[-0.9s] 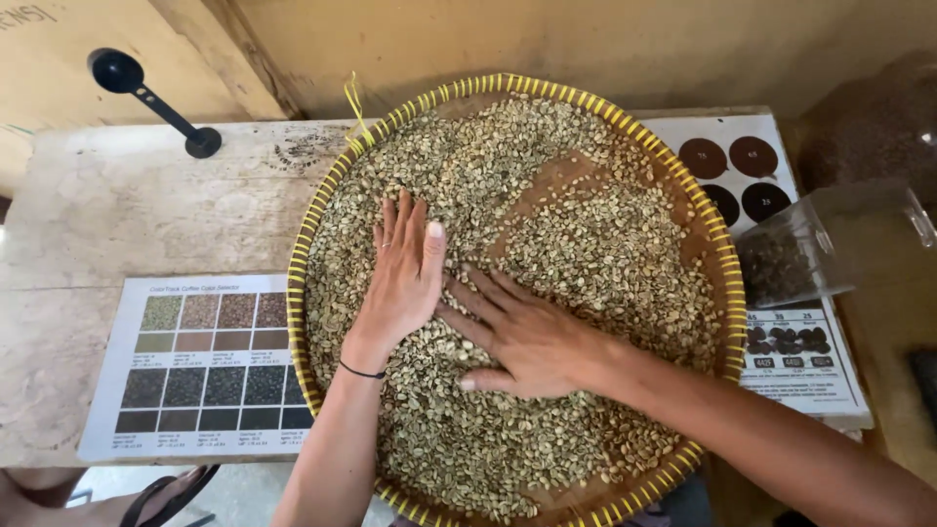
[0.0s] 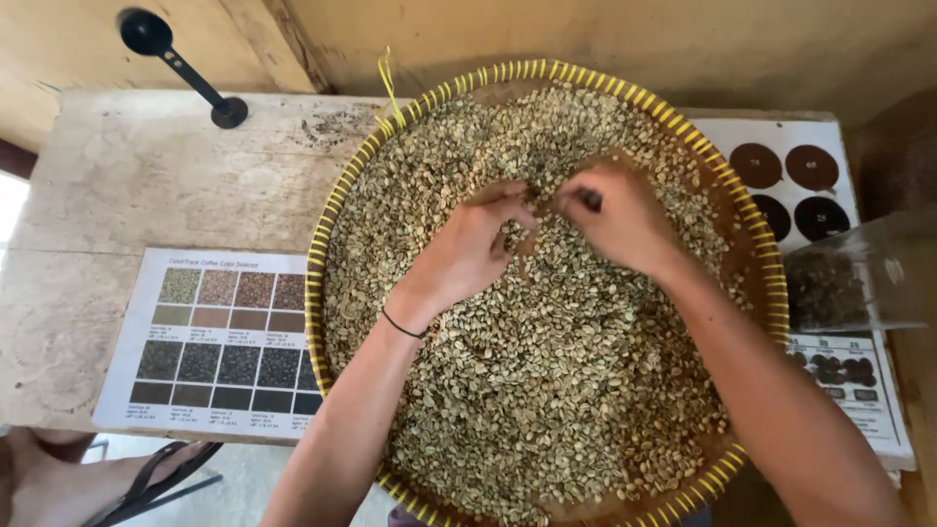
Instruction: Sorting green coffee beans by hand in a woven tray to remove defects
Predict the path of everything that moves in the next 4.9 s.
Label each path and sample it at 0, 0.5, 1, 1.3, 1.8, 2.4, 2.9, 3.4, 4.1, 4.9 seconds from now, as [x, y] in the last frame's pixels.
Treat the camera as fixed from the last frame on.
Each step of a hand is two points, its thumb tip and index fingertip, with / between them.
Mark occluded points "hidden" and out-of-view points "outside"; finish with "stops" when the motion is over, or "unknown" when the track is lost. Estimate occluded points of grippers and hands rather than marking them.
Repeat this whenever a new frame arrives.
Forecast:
handful of dark defective coffee beans: [589, 199] [583, 252] [583, 257] [580, 263] [577, 261] [574, 259] hidden hidden [569, 255] [583, 245]
left hand: [491, 242]/[540, 229] [525, 254]/[538, 250] [526, 281]/[529, 274] [516, 282]/[524, 280] [531, 291]/[531, 285] [517, 249]/[517, 248] [517, 230]/[524, 228] [523, 210]/[554, 236] [524, 273]/[535, 267] [513, 225]/[522, 220]
right hand: [561, 204]/[555, 203] [556, 272]/[555, 259] [567, 271]/[559, 264] [562, 273]/[560, 268] [566, 275]/[562, 270] [555, 268]/[550, 257] [545, 265]/[538, 260] [539, 255]/[534, 252] [557, 272]/[552, 267] [570, 265]/[565, 256]

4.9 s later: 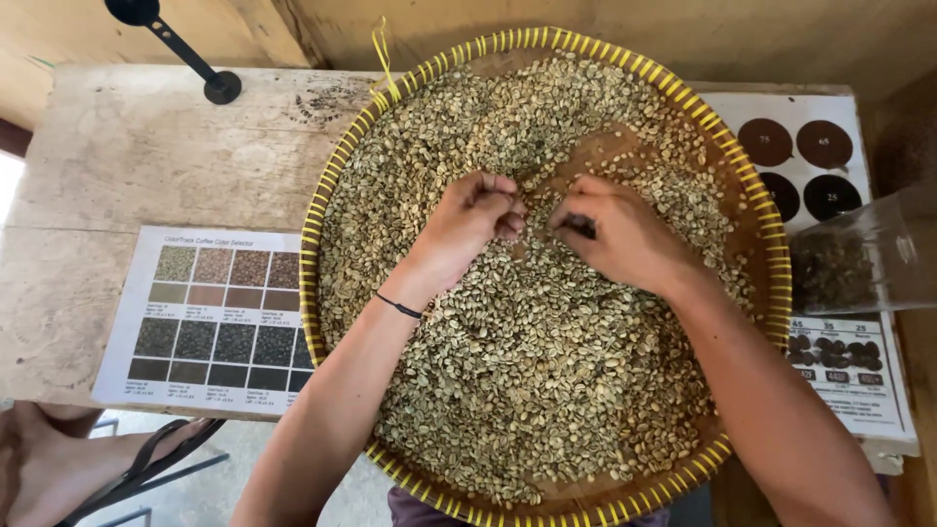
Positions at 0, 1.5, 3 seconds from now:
handful of dark defective coffee beans: [580, 224] [569, 226] [597, 208]
left hand: [508, 202]/[518, 198] [524, 234]/[526, 230] [531, 212]/[548, 214]
right hand: [566, 244]/[562, 235] [564, 233]/[556, 241] [583, 221]/[572, 225]

